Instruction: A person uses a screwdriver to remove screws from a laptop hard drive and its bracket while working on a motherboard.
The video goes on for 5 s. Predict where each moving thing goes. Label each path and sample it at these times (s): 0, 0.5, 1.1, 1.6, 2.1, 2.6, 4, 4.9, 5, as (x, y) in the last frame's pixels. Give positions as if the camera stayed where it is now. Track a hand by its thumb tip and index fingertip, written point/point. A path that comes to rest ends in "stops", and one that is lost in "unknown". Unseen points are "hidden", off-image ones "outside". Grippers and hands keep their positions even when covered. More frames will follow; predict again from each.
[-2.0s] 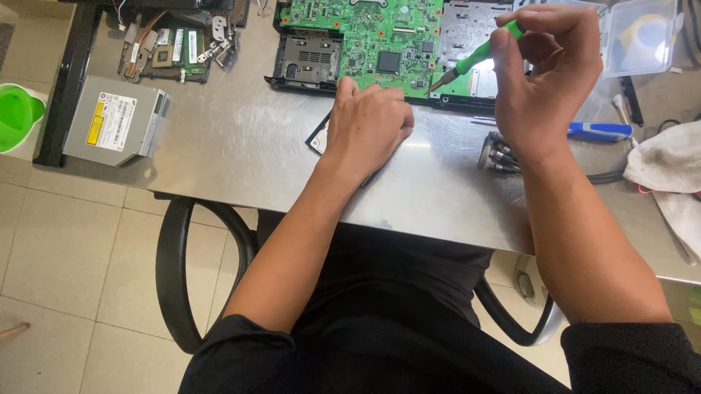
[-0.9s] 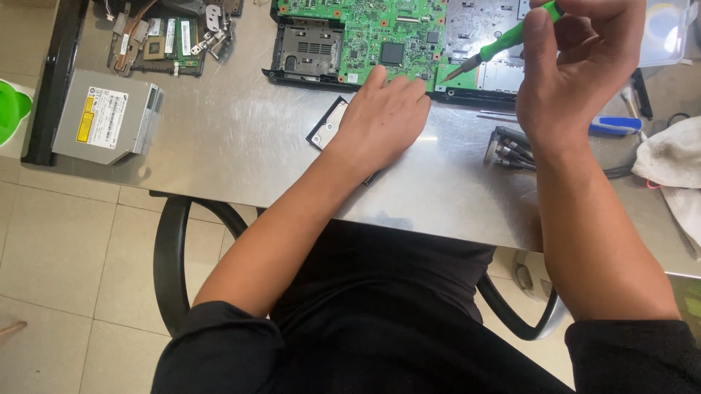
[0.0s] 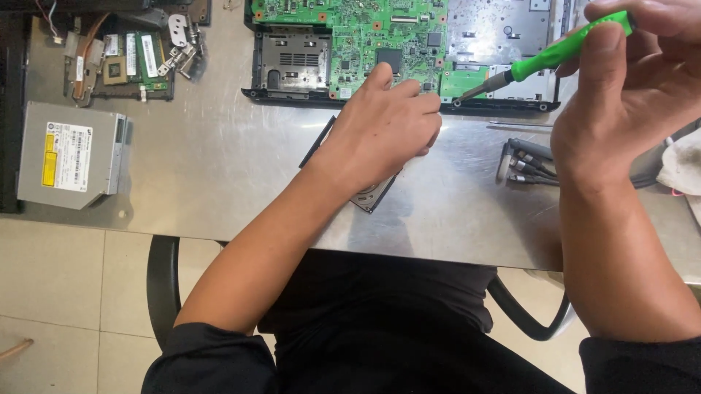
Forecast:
green-handled screwdriver: (543, 60) (562, 69) (471, 167) (440, 183) (378, 216) (375, 216) (381, 187) (389, 202) (384, 207)
left hand: (417, 133)/(409, 143) (421, 122)/(414, 139) (377, 178)/(359, 164) (373, 178)/(368, 169) (365, 202)/(353, 186) (370, 203)/(351, 181) (361, 209)/(351, 200) (369, 210)/(361, 207) (367, 211)/(361, 207)
right hand: (612, 38)/(637, 22) (645, 44)/(636, 19) (529, 172)/(561, 159) (467, 202)/(492, 184) (383, 228)/(396, 219) (383, 222)/(395, 219) (388, 194)/(402, 166) (390, 213)/(407, 194) (383, 219)/(401, 200)

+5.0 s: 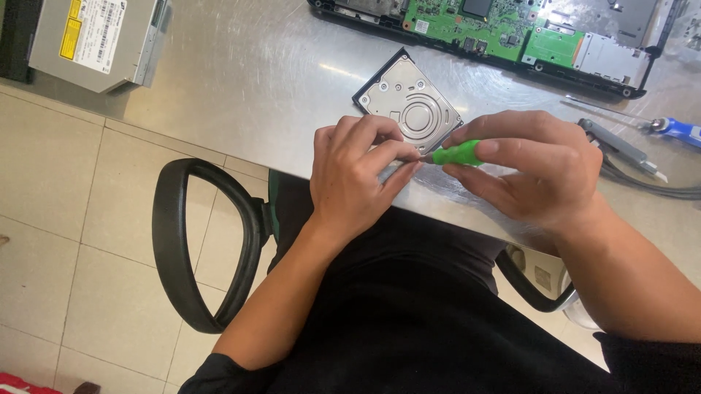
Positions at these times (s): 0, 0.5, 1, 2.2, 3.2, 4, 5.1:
green-handled screwdriver: (452, 155) (440, 164) (442, 159) (446, 170) (439, 172) (525, 75) (533, 82)
silver laptop hard drive in bracket: (409, 104) (409, 104) (409, 104) (409, 104) (412, 112) (442, 129) (436, 125)
left hand: (422, 160)/(415, 156) (421, 167)/(403, 138) (423, 160)/(382, 101) (424, 161)/(386, 100) (380, 154)/(415, 57) (455, 151)/(476, 68) (432, 159)/(491, 50)
right hand: (443, 170)/(481, 149) (438, 178)/(466, 159) (468, 166)/(474, 147) (445, 190)/(483, 161) (440, 205)/(476, 171) (503, 165)/(567, 113) (554, 157)/(571, 120)

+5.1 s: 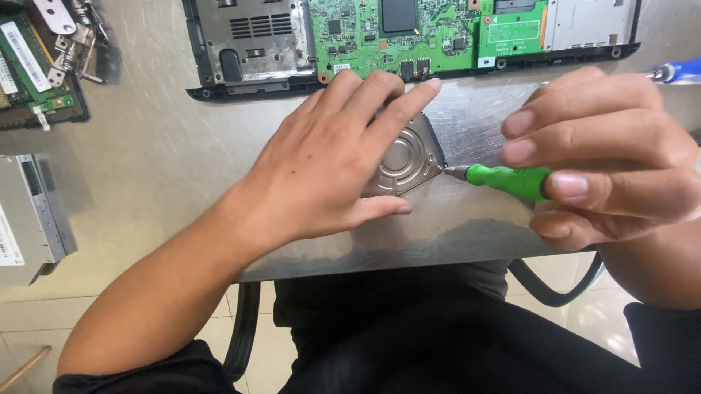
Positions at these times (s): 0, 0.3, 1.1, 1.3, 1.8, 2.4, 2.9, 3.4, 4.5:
green-handled screwdriver: (498, 178) (503, 183) (580, 196) (566, 101) (475, 120) (475, 120) (475, 120) (467, 139) (491, 153)
silver laptop hard drive in bracket: (396, 155) (388, 155) (385, 158) (386, 161) (409, 104) (446, 145) (434, 152) (372, 176) (365, 178)
left hand: (405, 210)/(429, 82) (377, 222)/(407, 100) (381, 220)/(401, 90) (382, 201)/(382, 126) (390, 123)/(396, 61) (417, 163)/(431, 131) (410, 155)/(419, 115) (399, 147)/(390, 134) (385, 222)/(430, 174)
right hand: (548, 225)/(559, 182) (510, 196)/(546, 198) (592, 211)/(695, 190) (555, 86)/(606, 58) (484, 109)/(492, 47) (487, 155)/(490, 118) (468, 173)/(495, 155) (448, 151)/(451, 126) (479, 87)/(472, 81)

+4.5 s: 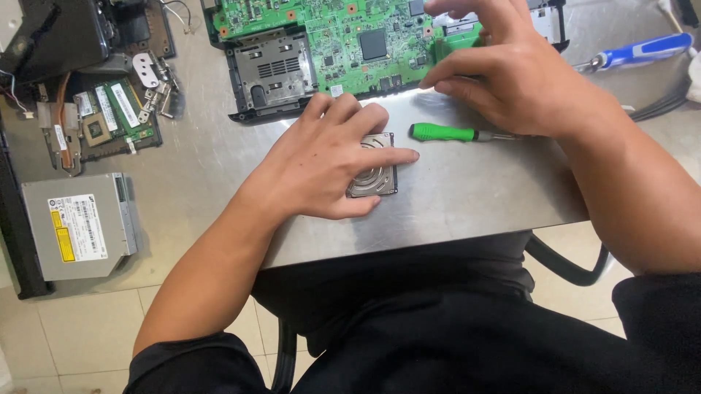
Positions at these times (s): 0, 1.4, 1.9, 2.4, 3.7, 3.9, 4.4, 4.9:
green-handled screwdriver: (457, 134) (454, 113) outside outside hidden hidden hidden hidden
silver laptop hard drive in bracket: (361, 167) (359, 135) stops
gray L-shaped tool: (560, 82) (560, 82) (560, 82) (560, 82) (560, 82) (560, 82) (565, 71) (475, 76)
black multi-connector cable: (655, 109) (655, 109) (655, 109) (655, 109) (558, 116) (558, 126) (590, 99) (590, 99)
left hand: (380, 200)/(410, 155) (292, 54)/outside (292, 55)/outside (309, 64)/outside (355, 109)/(357, 98) (360, 192)/(373, 108) (370, 132)/(385, 80) (364, 190)/(363, 98)
right hand: (436, 83)/(431, 81) (444, 124)/(452, 103) outside outside (559, 129)/(570, 103) (557, 130)/(574, 107) (582, 78)/(588, 58) (490, 82)/(480, 73)

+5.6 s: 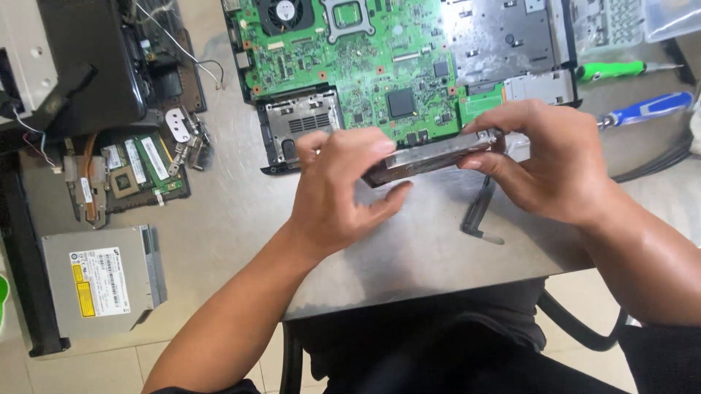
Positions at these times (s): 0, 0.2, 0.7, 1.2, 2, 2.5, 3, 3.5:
silver laptop hard drive in bracket: (434, 159) (415, 148) (403, 141) (410, 134) (408, 140) (414, 131) (413, 130) (422, 170)
left hand: (401, 183)/(385, 140) (383, 162)/(376, 144) (380, 160)/(383, 156) (401, 212)/(345, 99) (368, 147)/(367, 111) (363, 147)/(375, 108) (364, 147)/(375, 108) (400, 208)/(391, 132)
right hand: (461, 164)/(476, 125) (441, 159)/(450, 121) (453, 172)/(465, 151) (476, 150)/(472, 166) (453, 143)/(473, 114) (462, 127)/(479, 105) (462, 127)/(481, 105) (535, 81)/(543, 72)

